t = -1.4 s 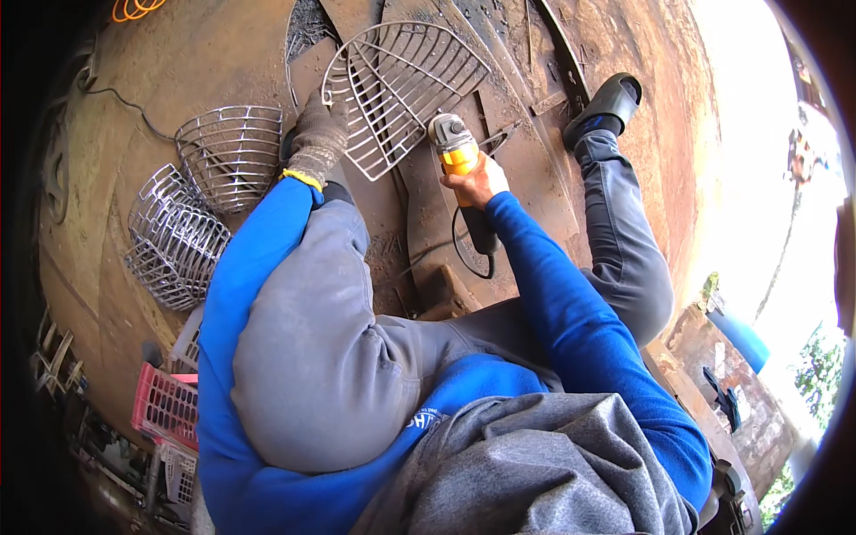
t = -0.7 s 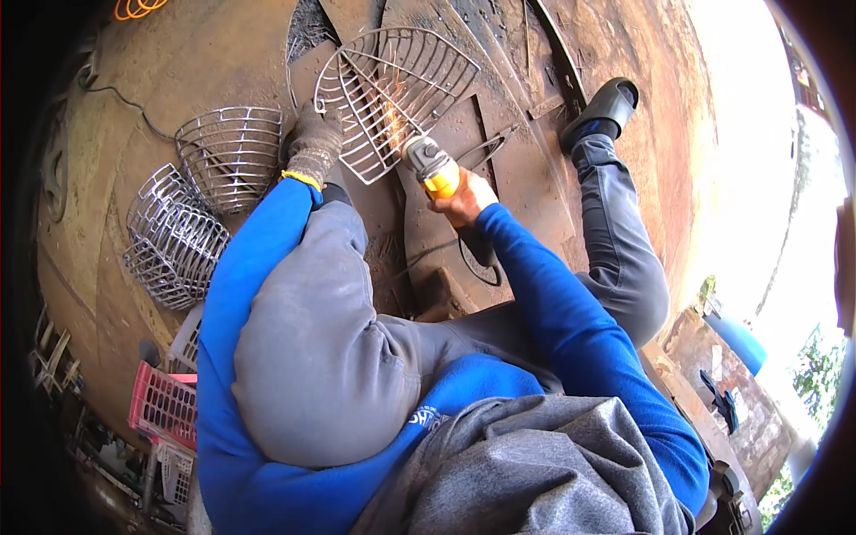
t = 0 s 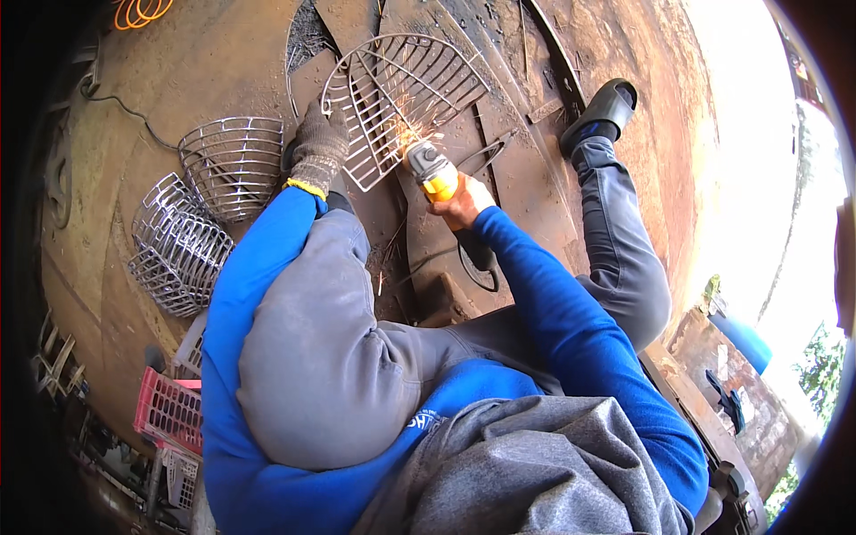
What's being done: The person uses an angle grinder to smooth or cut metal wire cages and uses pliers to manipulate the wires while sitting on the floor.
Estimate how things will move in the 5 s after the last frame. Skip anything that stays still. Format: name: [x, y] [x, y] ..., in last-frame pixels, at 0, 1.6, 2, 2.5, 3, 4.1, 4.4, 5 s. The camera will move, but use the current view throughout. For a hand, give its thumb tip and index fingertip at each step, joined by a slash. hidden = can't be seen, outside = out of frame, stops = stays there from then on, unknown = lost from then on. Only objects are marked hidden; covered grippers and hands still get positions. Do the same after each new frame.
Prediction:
yellow and black angle grinder: [448, 195] [448, 171] [446, 174] [449, 176] [446, 178] [452, 169] [447, 164] [447, 159]
curved metal wire cage: [400, 104] [428, 85] [440, 91] [444, 93] [430, 87] [395, 90] [403, 77] [425, 73]
left hand: [337, 112]/[312, 103] [379, 115]/[368, 67] [384, 125]/[386, 76] [385, 122]/[390, 72] [372, 112]/[369, 67] [342, 98]/[328, 62] [372, 68]/[350, 41] [391, 87]/[386, 49]
right hand: [429, 207]/[444, 183] [426, 174]/[453, 162] [423, 174]/[437, 160] [426, 177]/[442, 163] [423, 181]/[439, 165] [431, 175]/[456, 158] [427, 171]/[453, 153] [422, 162]/[438, 149]

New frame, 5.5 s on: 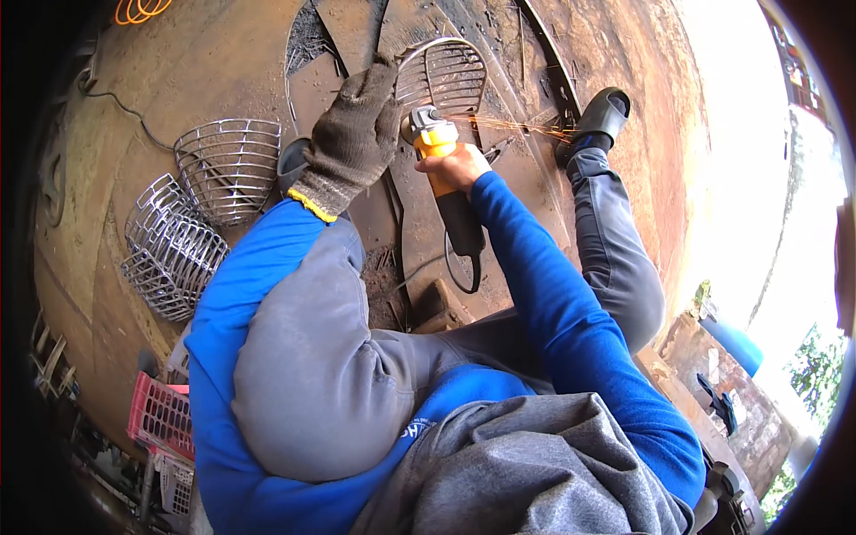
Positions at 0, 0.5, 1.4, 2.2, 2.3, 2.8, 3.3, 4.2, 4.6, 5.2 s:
yellow and black angle grinder: [444, 165] [446, 166] [451, 168] [452, 163] [451, 165] [451, 168] [458, 168] [455, 177] [455, 178] [460, 166]
curved metal wire cage: [436, 82] [434, 83] [432, 82] [389, 93] [389, 91] [391, 91] [392, 90] [402, 89] [399, 89] [407, 88]
left hand: [393, 102]/[391, 64] [392, 107]/[391, 66] [383, 101]/[379, 63] [341, 79]/[327, 58] [342, 80]/[329, 60] [338, 79]/[329, 60] [342, 77]/[329, 59] [355, 83]/[342, 58] [355, 83]/[341, 57] [368, 83]/[354, 56]
right hand: [418, 166]/[432, 157] [422, 163]/[433, 157] [428, 171]/[446, 160] [430, 171]/[448, 159] [430, 173]/[447, 162] [430, 175]/[439, 162] [435, 171]/[444, 159] [432, 182]/[443, 170] [432, 182]/[440, 170] [435, 170]/[451, 158]

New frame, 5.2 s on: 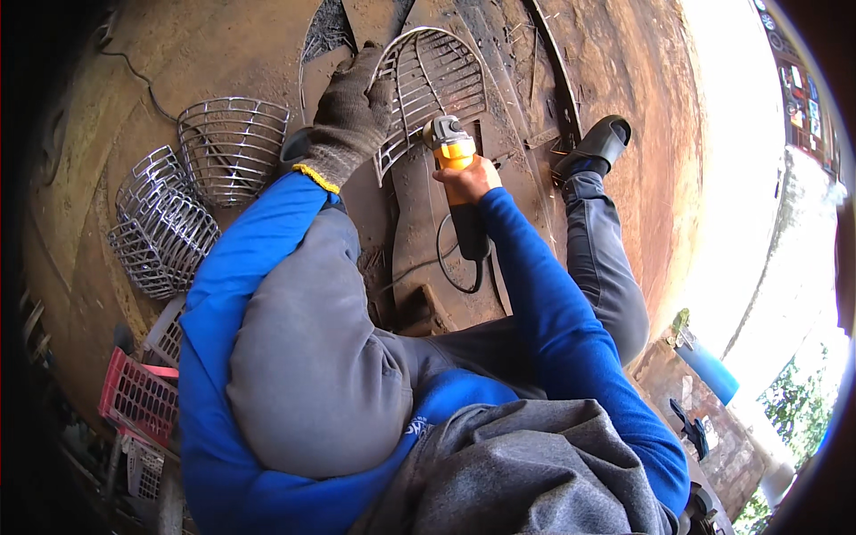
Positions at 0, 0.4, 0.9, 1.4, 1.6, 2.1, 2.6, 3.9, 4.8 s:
curved metal wire cage: [424, 91] [423, 91] [419, 92] [420, 90] [428, 89] [439, 85] [438, 87] [407, 96] [405, 97]
left hand: [387, 80]/[377, 52] [383, 78]/[374, 49] [378, 78]/[371, 49] [381, 78]/[373, 47] [387, 80]/[381, 49] [401, 83]/[398, 52] [402, 92]/[396, 57] [356, 77]/[345, 57] [355, 79]/[345, 59]
right hand: [436, 176]/[451, 166] [444, 187]/[457, 175] [436, 182]/[449, 174] [434, 185]/[451, 175] [435, 187]/[452, 175] [435, 185]/[450, 174] [437, 175]/[454, 169] [443, 182]/[464, 170] [454, 178]/[467, 172]

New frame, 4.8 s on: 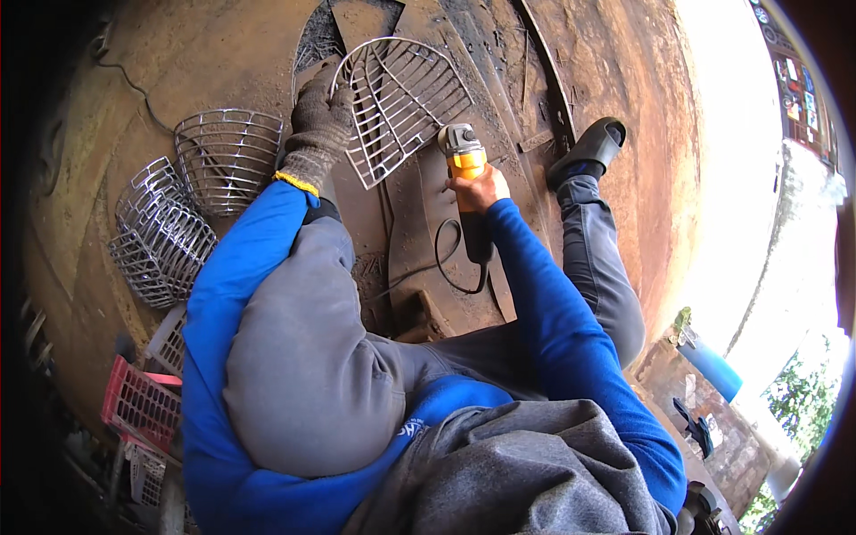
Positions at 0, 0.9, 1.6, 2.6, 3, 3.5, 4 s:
yellow and black angle grinder: [471, 181] [499, 191] [464, 186] [455, 126] [452, 150] [450, 145] [473, 165]
curved metal wire cage: [397, 104] [352, 85] [336, 112] [339, 114] [338, 114] [336, 112] [344, 113]
left hand: [347, 87]/[338, 68] [297, 59]/[304, 46] [268, 110]/[267, 114] [267, 104]/[269, 114] [268, 101]/[272, 112] [267, 98]/[273, 111] [259, 103]/[282, 110]
right hand: [449, 183]/[463, 177] [481, 193]/[485, 174] [444, 179]/[450, 171] [436, 139]/[451, 122] [436, 166]/[449, 141] [444, 161]/[452, 135] [448, 171]/[460, 157]

